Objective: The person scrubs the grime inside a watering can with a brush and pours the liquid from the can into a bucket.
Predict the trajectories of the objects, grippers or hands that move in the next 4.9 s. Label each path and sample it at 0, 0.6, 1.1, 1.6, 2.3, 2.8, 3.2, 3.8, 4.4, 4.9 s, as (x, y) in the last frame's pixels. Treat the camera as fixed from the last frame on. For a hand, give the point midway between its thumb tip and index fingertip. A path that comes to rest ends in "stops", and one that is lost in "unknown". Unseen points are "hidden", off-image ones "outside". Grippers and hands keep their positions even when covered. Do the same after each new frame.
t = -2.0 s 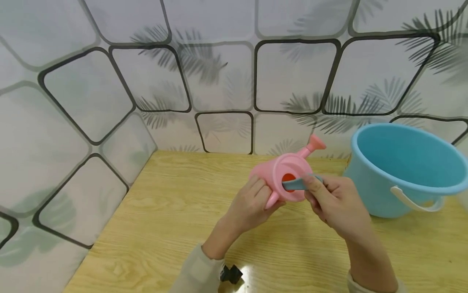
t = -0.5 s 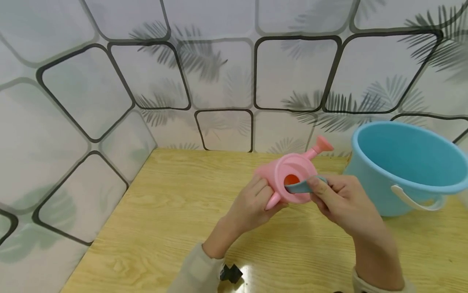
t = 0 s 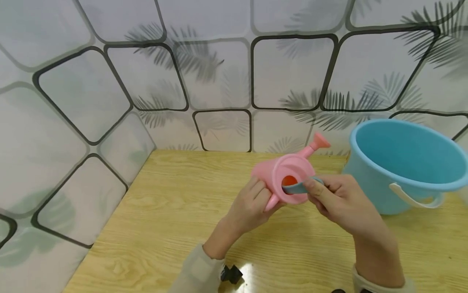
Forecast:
left hand: (281, 198) (276, 202) (276, 200) (272, 197) (271, 198) (274, 198) stops
right hand: (314, 195) (311, 198) (298, 198) (295, 196) (291, 205) (303, 194) (303, 187) (306, 189) (311, 186) (305, 184)

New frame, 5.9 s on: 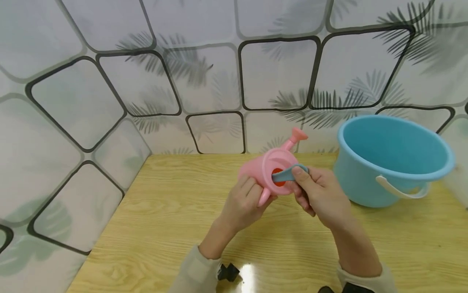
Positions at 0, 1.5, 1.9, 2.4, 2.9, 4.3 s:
right hand: (294, 180) (295, 180) (294, 178) (291, 177) (292, 173) (306, 183)

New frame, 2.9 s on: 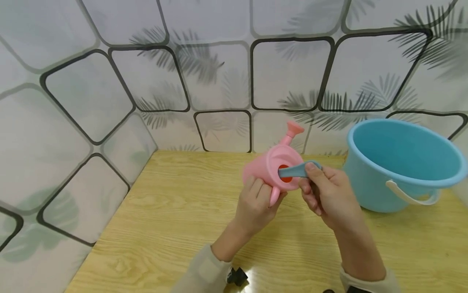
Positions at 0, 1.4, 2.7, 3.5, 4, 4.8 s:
blue-handled brush: (295, 171) (302, 179) (290, 177) (297, 177) (297, 178) (301, 179)
right hand: (303, 174) (316, 184) (288, 177) (310, 185) (309, 184) (315, 183)

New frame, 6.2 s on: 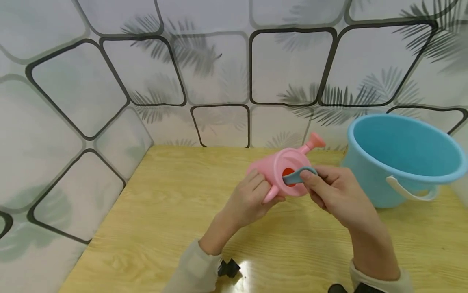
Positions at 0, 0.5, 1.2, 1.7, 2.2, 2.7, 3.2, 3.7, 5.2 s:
blue-handled brush: (295, 177) (300, 175) (302, 185) (304, 185) (300, 181) (294, 178) (296, 180) (301, 186) (294, 188)
left hand: (279, 195) (278, 195) (277, 198) (277, 197) (275, 197) (274, 196) (273, 197) (273, 196) (265, 190)
right hand: (305, 182) (308, 174) (306, 184) (305, 186) (306, 180) (297, 178) (302, 178) (304, 187) (298, 191)

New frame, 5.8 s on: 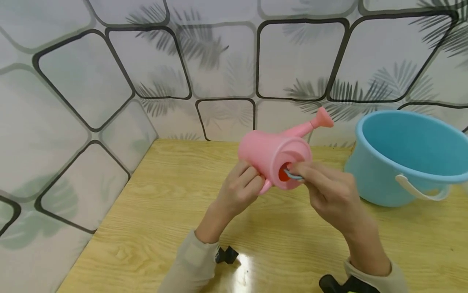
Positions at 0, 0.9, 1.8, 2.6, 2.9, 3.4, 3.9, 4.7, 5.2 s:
pink watering can: (274, 156) (278, 159) (278, 160) (283, 161) (284, 163) (282, 163) (283, 163) (280, 160) (280, 160)
blue-handled brush: (291, 175) (300, 184) (297, 183) (299, 183) (300, 186) (300, 183) (299, 181) (299, 173) (298, 172)
left hand: (263, 180) (266, 182) (268, 185) (273, 187) stops
right hand: (293, 177) (305, 186) (299, 187) (301, 188) (304, 190) (303, 189) (302, 183) (305, 173) (306, 172)

